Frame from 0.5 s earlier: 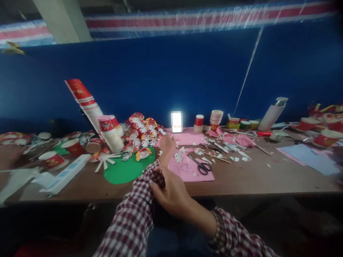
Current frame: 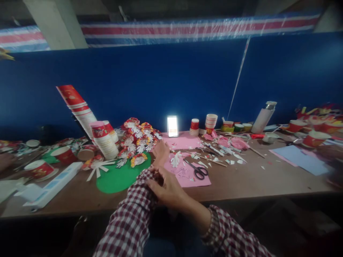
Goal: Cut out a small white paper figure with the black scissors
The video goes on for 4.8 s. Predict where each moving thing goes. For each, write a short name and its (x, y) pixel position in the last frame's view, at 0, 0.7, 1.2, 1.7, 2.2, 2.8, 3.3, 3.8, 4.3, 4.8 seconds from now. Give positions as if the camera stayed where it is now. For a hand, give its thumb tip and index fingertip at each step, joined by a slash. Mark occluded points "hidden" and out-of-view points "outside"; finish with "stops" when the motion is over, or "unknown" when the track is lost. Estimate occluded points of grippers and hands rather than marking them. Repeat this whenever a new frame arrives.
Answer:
right hand: (149, 182)/(149, 171) (153, 170)/(152, 168) (155, 162)/(153, 159) (159, 153)/(157, 151) (157, 163)/(159, 163) (164, 157)/(166, 157) (161, 172)/(164, 168) (197, 165)/(197, 164) (200, 173)/(200, 170) (199, 166)/(198, 165)

